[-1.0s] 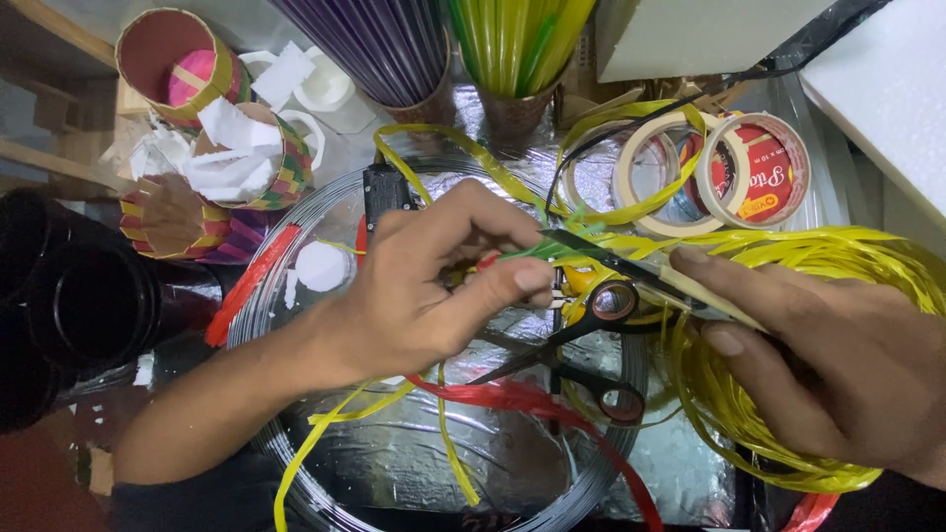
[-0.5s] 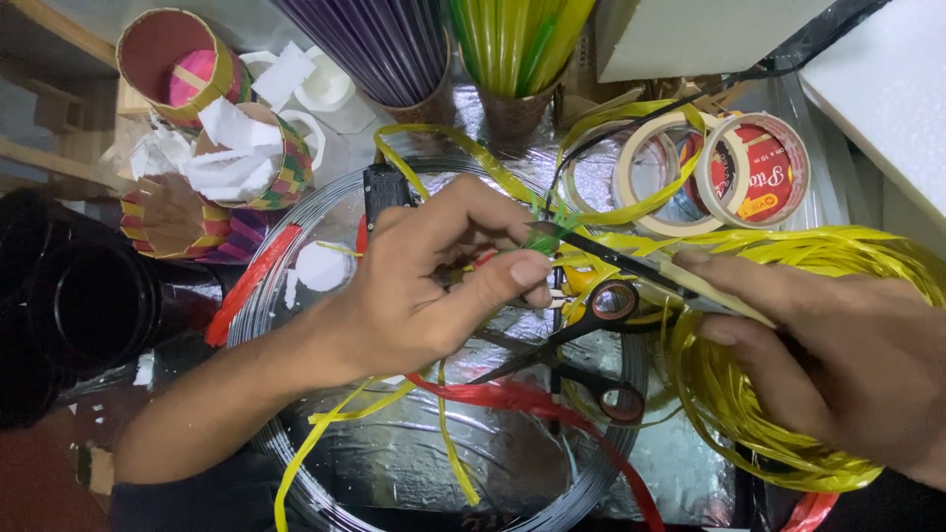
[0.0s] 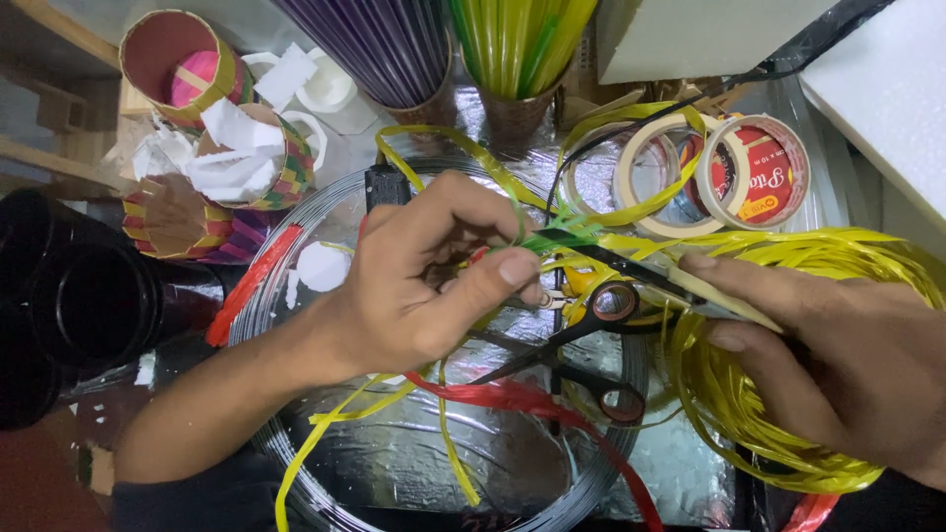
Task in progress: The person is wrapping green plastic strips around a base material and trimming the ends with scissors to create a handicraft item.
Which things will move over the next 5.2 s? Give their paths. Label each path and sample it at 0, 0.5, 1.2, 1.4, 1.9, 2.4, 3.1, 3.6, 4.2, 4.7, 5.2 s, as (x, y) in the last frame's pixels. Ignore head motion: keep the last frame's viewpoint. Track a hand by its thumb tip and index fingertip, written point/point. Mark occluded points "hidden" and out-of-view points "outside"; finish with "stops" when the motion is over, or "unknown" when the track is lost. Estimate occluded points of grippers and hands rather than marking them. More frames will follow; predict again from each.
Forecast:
cream-handled utility knife: (681, 285) (677, 288) (676, 290) (672, 291) (677, 291) (671, 291) (671, 296) (671, 298) (667, 300) stops
frayed green plastic piece: (544, 241) (563, 255) (555, 251) (553, 255) stops
left hand: (526, 257)/(520, 243) (543, 278)/(542, 263) (533, 270)/(531, 259) (541, 277)/(540, 264) (532, 270)/(535, 257) (529, 268)/(537, 252) (530, 274)/(539, 259) stops
right hand: (723, 332)/(695, 252) (714, 336)/(687, 251) (718, 339)/(690, 256) (714, 339)/(683, 253) (720, 344)/(696, 261) (709, 339)/(679, 257) (715, 344)/(684, 263) (716, 348)/(684, 271) (711, 346)/(678, 271) (704, 341)/(672, 265) (702, 343)/(670, 265)

